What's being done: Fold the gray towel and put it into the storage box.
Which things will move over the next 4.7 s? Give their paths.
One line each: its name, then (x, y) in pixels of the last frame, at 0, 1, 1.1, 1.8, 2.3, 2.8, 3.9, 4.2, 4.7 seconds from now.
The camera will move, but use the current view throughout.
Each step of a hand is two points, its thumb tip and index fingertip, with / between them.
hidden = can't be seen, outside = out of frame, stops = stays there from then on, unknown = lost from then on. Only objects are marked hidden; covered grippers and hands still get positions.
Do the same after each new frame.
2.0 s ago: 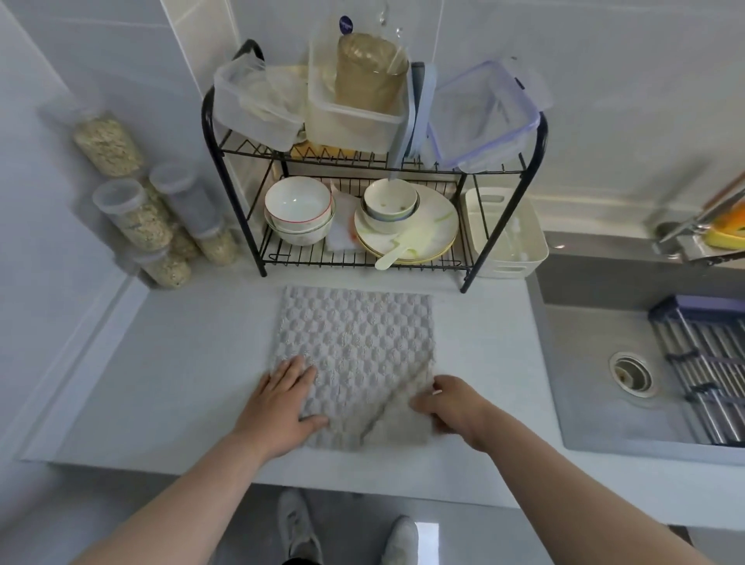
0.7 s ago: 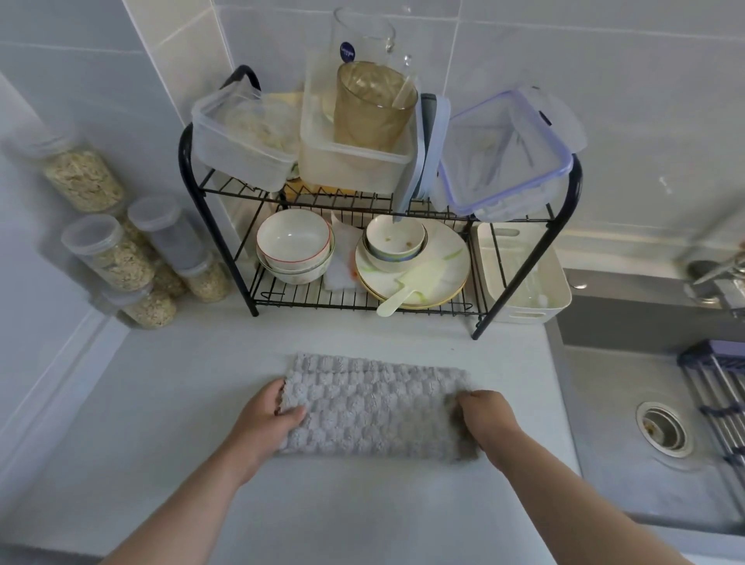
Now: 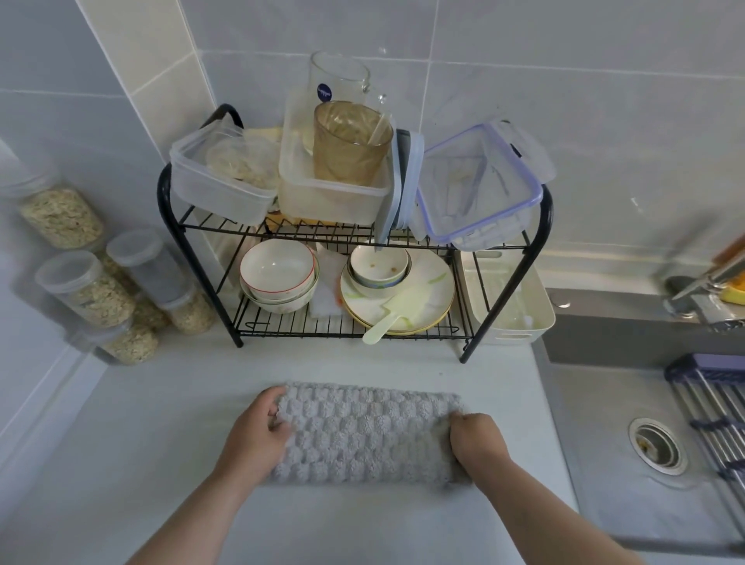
gray textured towel: (367, 433) (371, 435) (372, 436) (370, 448) (344, 430) (355, 441) (340, 441) (339, 445) (343, 437)
left hand: (287, 424)/(289, 392) (325, 454)/(322, 436) (332, 461)/(320, 438) (325, 482)/(314, 431) (323, 487)/(311, 433) (325, 486)/(315, 417) (307, 484)/(316, 454) (305, 473)/(313, 456) (323, 468)/(311, 410)
right hand: (459, 412)/(453, 434) (442, 456)/(454, 473) (448, 454)/(452, 469) (411, 451)/(399, 428) (333, 459)/(341, 444) (385, 444)/(397, 452) (371, 508)/(388, 450) (362, 500)/(384, 436) (377, 458)/(383, 446)

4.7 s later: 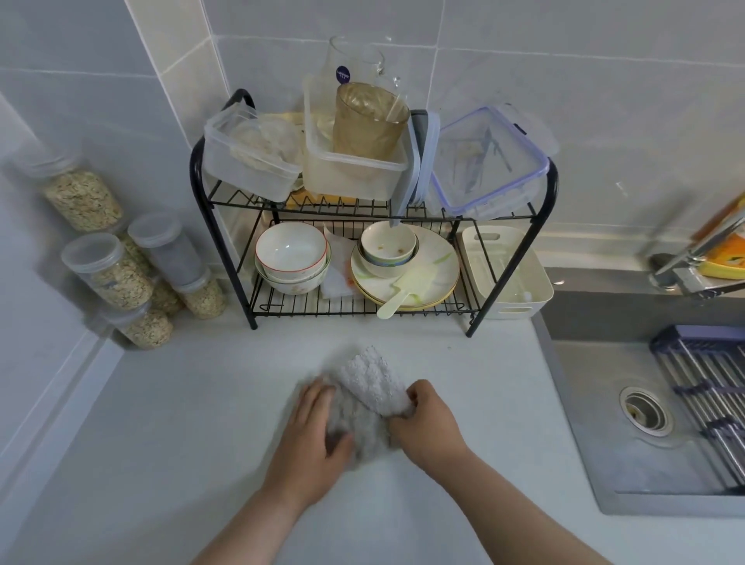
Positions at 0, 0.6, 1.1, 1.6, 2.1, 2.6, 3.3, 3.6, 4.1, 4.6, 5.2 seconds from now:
gray textured towel: (365, 403) (367, 328) (510, 394) outside hidden hidden hidden hidden hidden outside outside
left hand: (348, 432)/(332, 381) (293, 305)/(340, 248) (477, 377)/(498, 329) outside unknown
right hand: (399, 420)/(404, 409) (396, 283)/(396, 211) (557, 454)/(563, 387) unknown

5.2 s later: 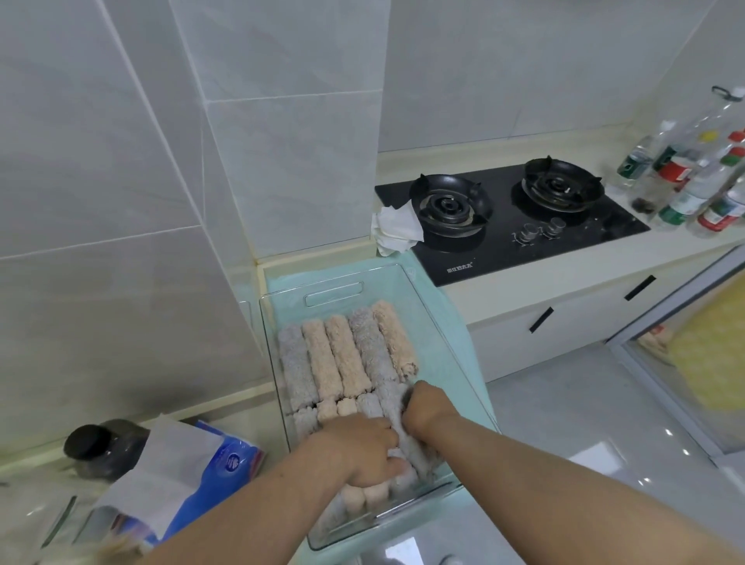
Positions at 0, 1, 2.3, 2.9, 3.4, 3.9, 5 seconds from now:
gray textured towel: (407, 431) (428, 436) (448, 430) (442, 421) stops
left hand: (408, 459)/(394, 441) (414, 462)/(408, 444) (343, 482)/(369, 466) (381, 484)/(386, 454) (383, 486)/(370, 485) (377, 472)/(362, 464) (392, 462)/(376, 471)
right hand: (411, 410)/(413, 400) (414, 411)/(408, 421) (414, 391)/(412, 392) (404, 387)/(364, 386) (369, 359)/(341, 369) (372, 352)/(347, 380) (389, 360)/(373, 371)

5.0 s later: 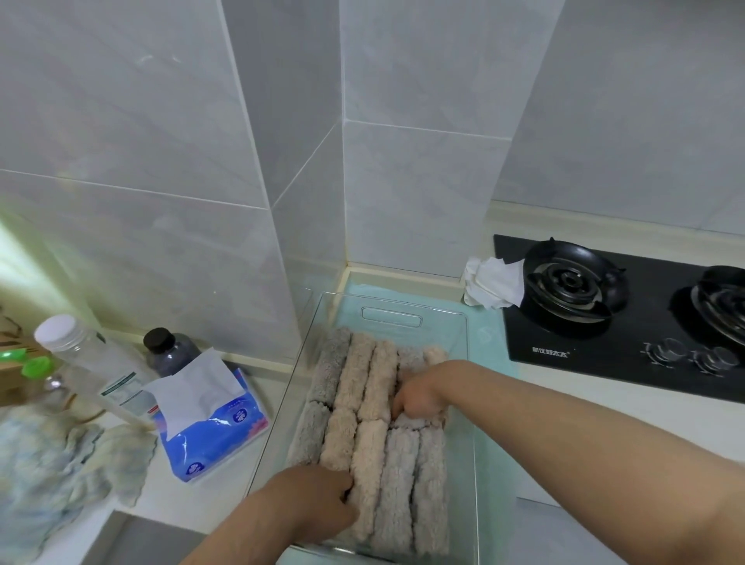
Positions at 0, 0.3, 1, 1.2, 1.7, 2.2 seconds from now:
left hand: (357, 503)/(343, 502) (340, 470)/(344, 482) (344, 494)/(361, 492) (344, 507)/(367, 498) (330, 491)/(328, 505) (349, 455)/(345, 457)
right hand: (412, 405)/(396, 408) (414, 363)/(407, 366) (417, 428)/(397, 436) (407, 460)/(396, 466) (402, 489)/(414, 506) (394, 449)/(381, 456)

